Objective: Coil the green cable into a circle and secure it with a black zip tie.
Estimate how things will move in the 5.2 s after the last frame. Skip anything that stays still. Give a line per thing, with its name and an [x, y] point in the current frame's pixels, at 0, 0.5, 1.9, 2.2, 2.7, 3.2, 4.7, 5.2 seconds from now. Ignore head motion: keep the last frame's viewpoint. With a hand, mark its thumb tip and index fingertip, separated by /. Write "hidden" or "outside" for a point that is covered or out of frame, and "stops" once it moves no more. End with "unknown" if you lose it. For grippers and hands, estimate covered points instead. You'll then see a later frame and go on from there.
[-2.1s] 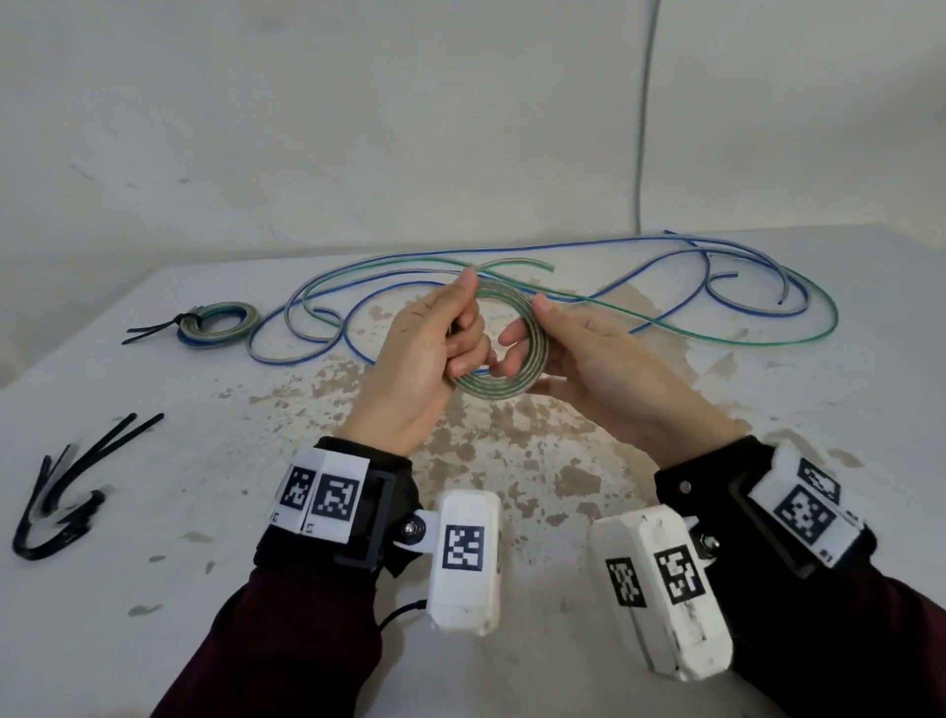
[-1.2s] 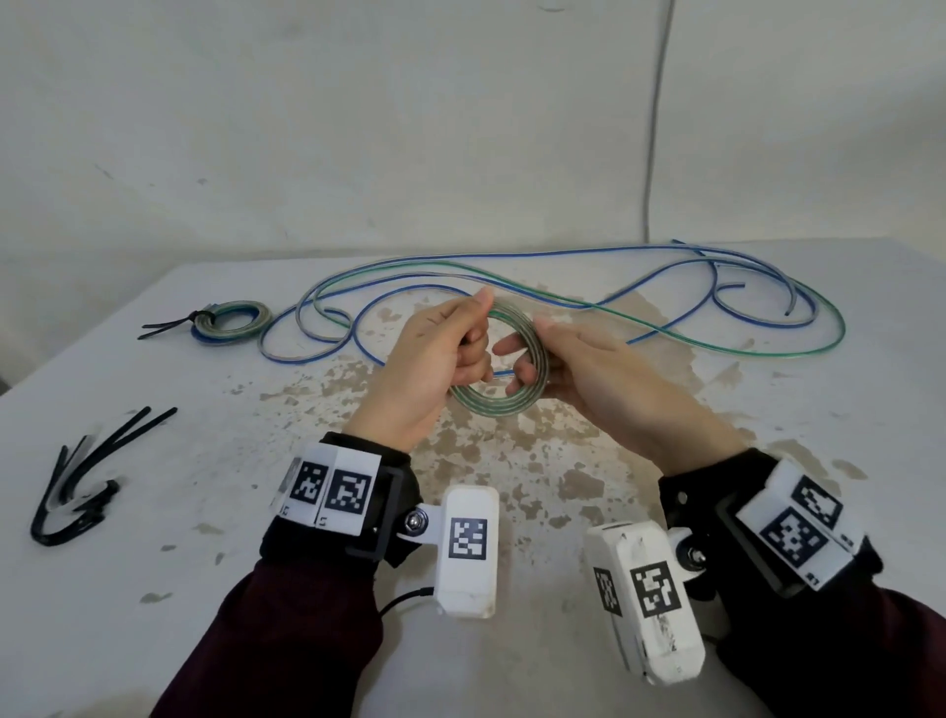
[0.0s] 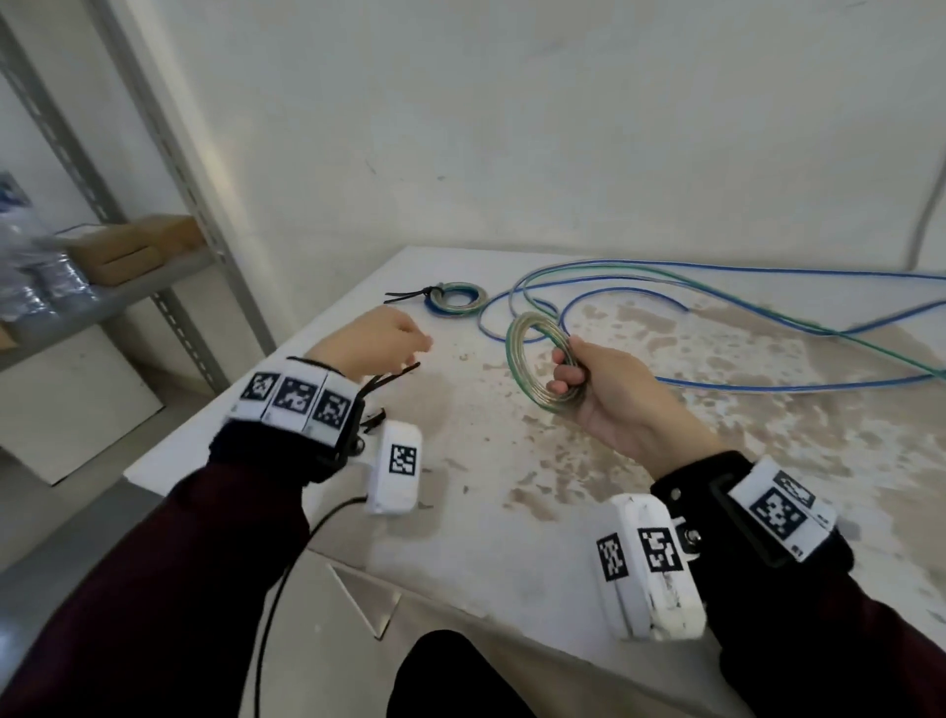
green cable coil: [541, 361] [524, 379] [693, 362] [833, 356] [780, 420] [785, 423] [764, 429] [769, 437]
black zip tie: [383, 380] [384, 379] [581, 298] [725, 302] [732, 376] [787, 396] [787, 365] [795, 369]
left hand: [435, 335]/[429, 351] [366, 398]/[351, 388] [557, 304]/[573, 311] [725, 330]/[723, 338] [717, 340]/[735, 339] [765, 341]/[769, 356] [778, 357]/[806, 344] [786, 363]/[811, 349]
right hand: [568, 333]/[557, 354] [548, 347]/[534, 368] [717, 321]/[701, 344] [862, 315]/[844, 336] [795, 362]/[780, 398] [796, 359]/[803, 402] [798, 350]/[784, 388] [806, 342]/[809, 393]

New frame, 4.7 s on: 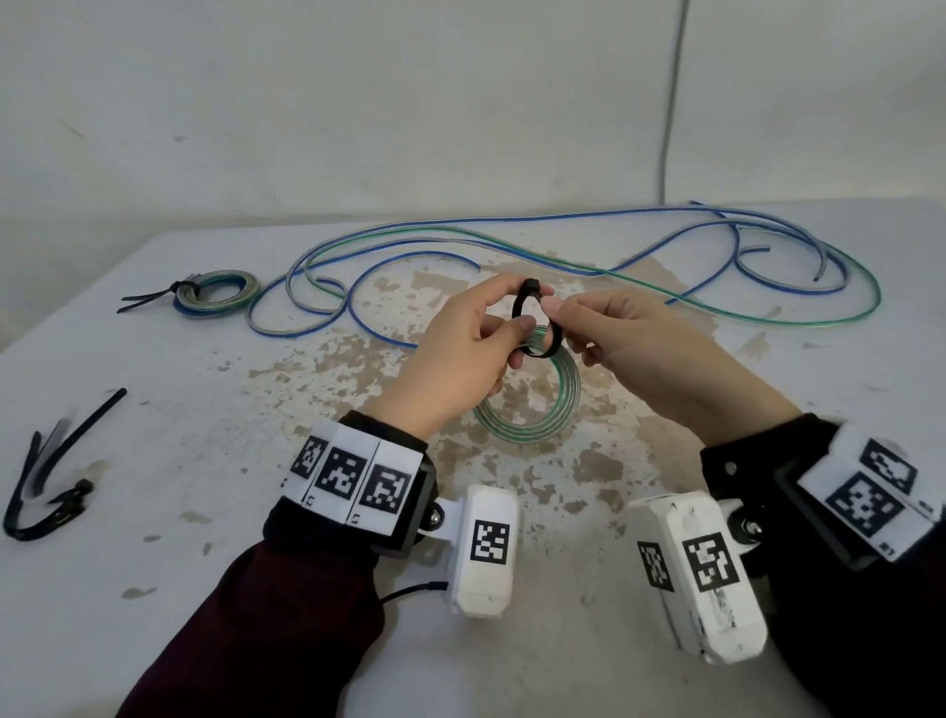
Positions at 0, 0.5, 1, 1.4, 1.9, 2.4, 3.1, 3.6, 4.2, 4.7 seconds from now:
green cable coil: [528, 389] [532, 398] [525, 409] [554, 414] [540, 394] [549, 406] [531, 410] [534, 406] [528, 374] [530, 380]
black zip tie: [537, 318] [542, 322] [546, 336] [589, 318] [570, 298] [575, 302] [573, 282] [576, 281] [563, 279] [564, 265]
left hand: [531, 311]/[554, 292] [539, 316]/[559, 297] [541, 332]/[572, 322] [566, 330]/[606, 340] [540, 312]/[564, 320] [549, 321]/[565, 337] [561, 325]/[554, 349] [564, 317]/[553, 347] [529, 304]/[554, 311] [529, 296]/[555, 313]
right hand: [542, 301]/[536, 343] [547, 291]/[551, 347] [549, 298]/[551, 313] [614, 257]/[608, 265] [559, 292]/[575, 298] [567, 276]/[568, 299] [546, 295]/[560, 313] [552, 290]/[580, 310] [550, 291]/[541, 289] [558, 305]/[532, 271]

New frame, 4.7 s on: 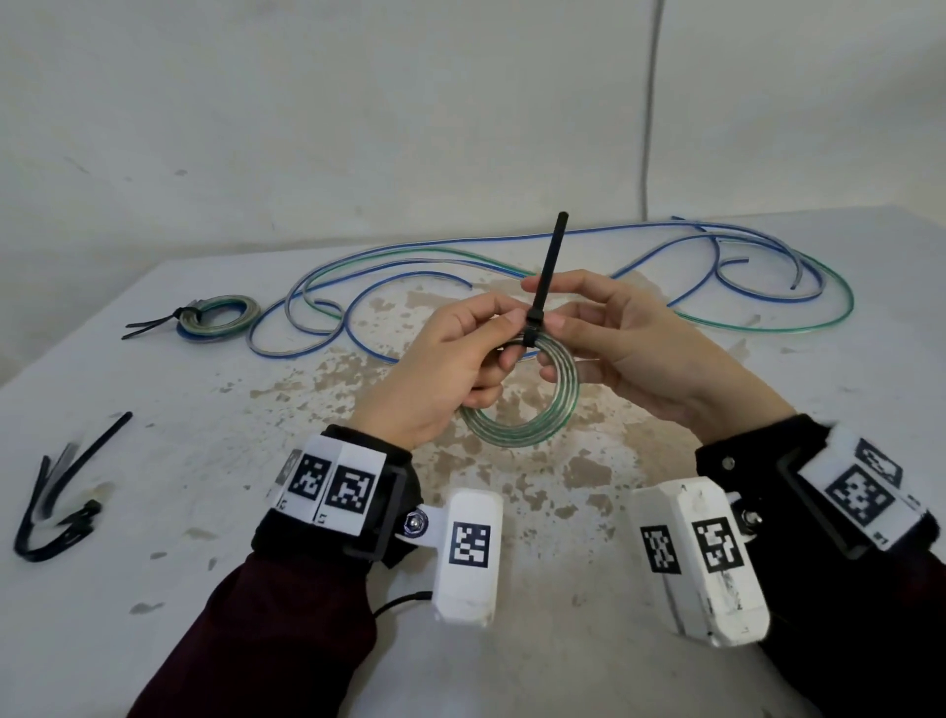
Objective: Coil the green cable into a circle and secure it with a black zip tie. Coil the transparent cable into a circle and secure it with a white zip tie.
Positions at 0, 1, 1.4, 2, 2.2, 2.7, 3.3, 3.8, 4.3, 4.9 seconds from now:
green cable coil: [519, 391] [462, 383] [335, 366] [232, 314] [232, 316] [214, 308] stops
black zip tie: [544, 283] [460, 273] [298, 291] [159, 298] [163, 305] [152, 292] [155, 301] stops
transparent blue-tinted cable: [591, 229] [591, 229] [591, 229] [591, 229] [591, 229] [591, 229] [591, 229] [563, 232] [551, 143] [569, 246]
left hand: [515, 312]/[540, 327] [443, 320]/[462, 339] [301, 330]/[310, 334] [211, 305]/[199, 322] [212, 312]/[196, 328] [187, 305]/[173, 313] [279, 300]/[276, 309] [274, 262]/[276, 258] [359, 22]/[354, 17] [501, 240]/[500, 250]
right hand: [542, 320]/[517, 289] [445, 286]/[459, 302] [338, 271]/[325, 283] [320, 323]/[303, 329] [320, 322]/[302, 329] [318, 323]/[302, 329] [327, 318]/[314, 323] [346, 265]/[333, 264] [499, 75]/[516, 154] [592, 226]/[561, 235]

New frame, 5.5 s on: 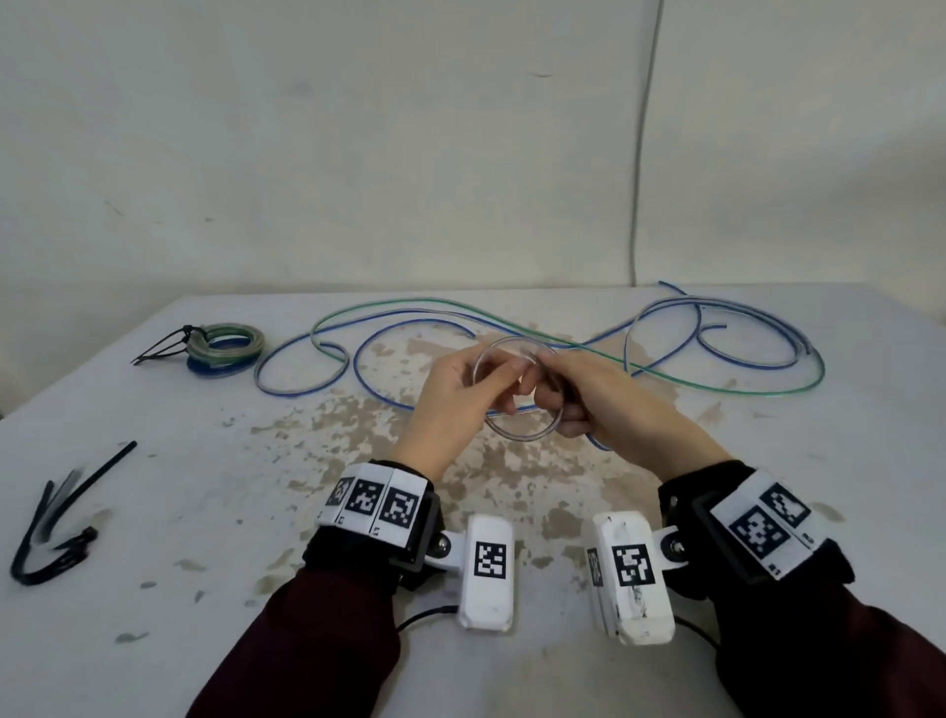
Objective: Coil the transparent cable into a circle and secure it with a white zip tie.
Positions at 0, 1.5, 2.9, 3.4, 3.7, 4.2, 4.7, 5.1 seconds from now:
transparent blue-tinted cable: [525, 392] [512, 364] [524, 402] [515, 362] [532, 383] [530, 370] [540, 379] [533, 369]
left hand: [520, 363]/[526, 367] [484, 329]/[492, 340] [509, 354]/[513, 383] [482, 315]/[490, 355] [508, 335]/[506, 383] [498, 322]/[508, 377] [518, 341]/[529, 380] [501, 337]/[512, 369]
right hand: [536, 349]/[528, 390] [540, 342]/[529, 358] [534, 353]/[522, 392] [547, 343]/[513, 382] [541, 341]/[525, 384] [548, 324]/[543, 367] [548, 333]/[532, 375] [552, 328]/[542, 372]

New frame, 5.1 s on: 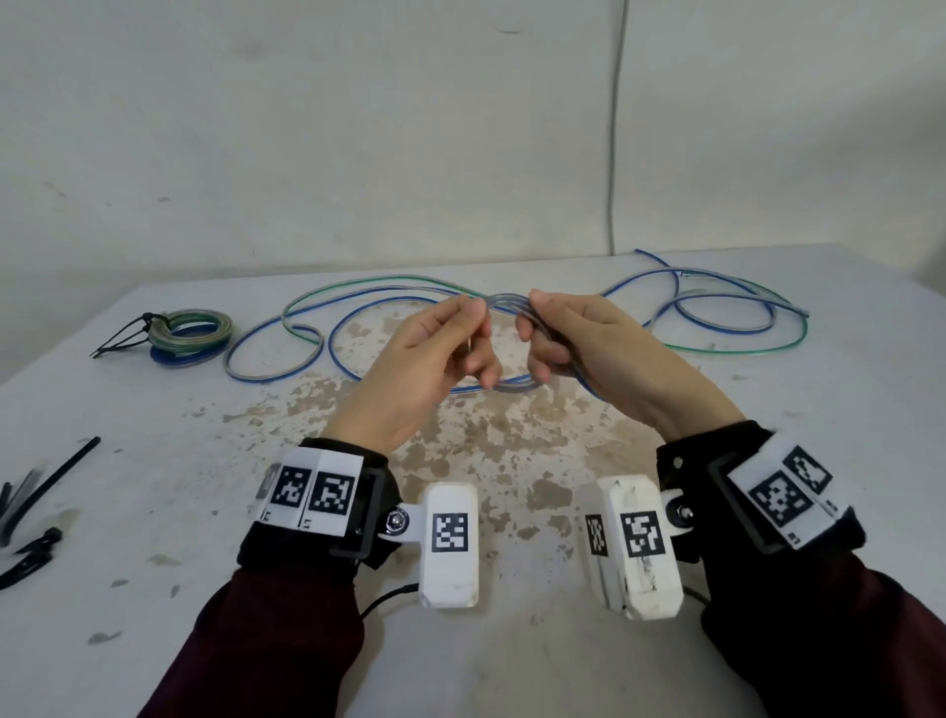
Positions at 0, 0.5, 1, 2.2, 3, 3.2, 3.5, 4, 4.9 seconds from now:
transparent blue-tinted cable: [513, 342] [499, 334] [468, 284] [485, 298] [481, 308] [492, 354] [506, 337] [506, 359] [486, 346]
left hand: [477, 307]/[490, 340] [467, 293]/[483, 332] [420, 246]/[439, 290] [443, 270]/[461, 296] [437, 274]/[455, 308] [468, 294]/[471, 342] [473, 290]/[487, 330] [480, 308]/[485, 352] [471, 290]/[472, 337]
right hand: [530, 295]/[521, 342] [527, 294]/[515, 333] [521, 268]/[474, 286] [525, 269]/[507, 313] [522, 272]/[507, 308] [504, 294]/[503, 342] [526, 281]/[514, 329] [515, 295]/[506, 334] [513, 300]/[494, 338]

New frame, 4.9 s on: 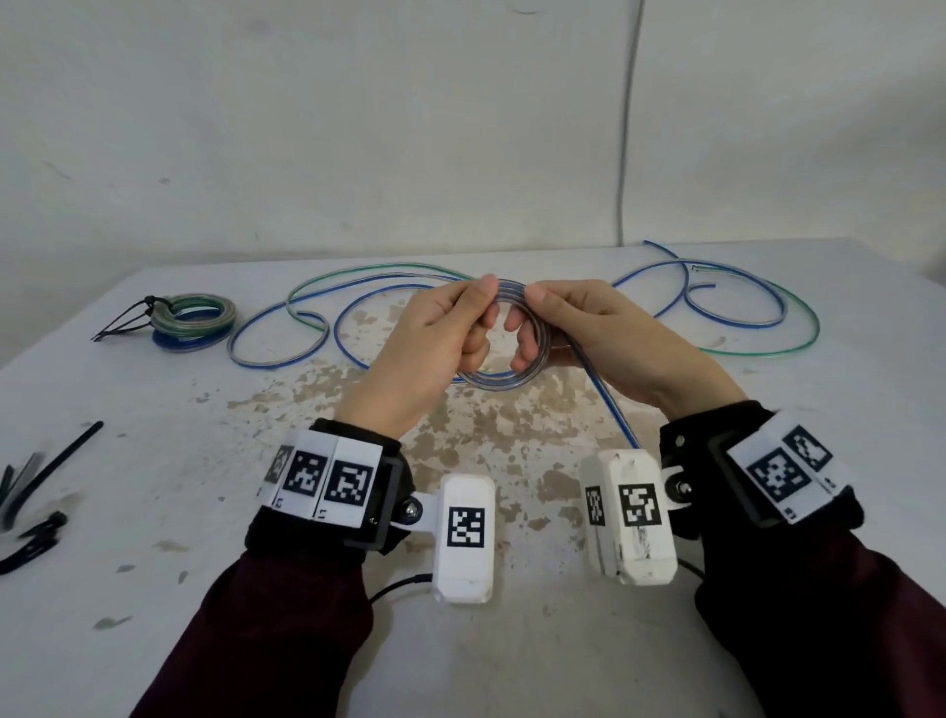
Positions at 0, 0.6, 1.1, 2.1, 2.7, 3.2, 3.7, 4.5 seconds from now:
transparent blue-tinted cable: [500, 335] [494, 330] [516, 343] [524, 337] [501, 304] [506, 315] [515, 349] [509, 382]
left hand: [486, 277]/[486, 325] [483, 279]/[477, 330] [497, 287]/[504, 343] [503, 287]/[510, 330] [450, 256]/[475, 295] [473, 264]/[466, 313] [497, 288]/[488, 340] [511, 313]/[509, 369]
right hand: [529, 288]/[508, 326] [516, 291]/[498, 327] [528, 278]/[538, 326] [537, 261]/[541, 319] [544, 261]/[489, 288] [543, 264]/[506, 302] [530, 285]/[521, 321] [510, 306]/[505, 356]

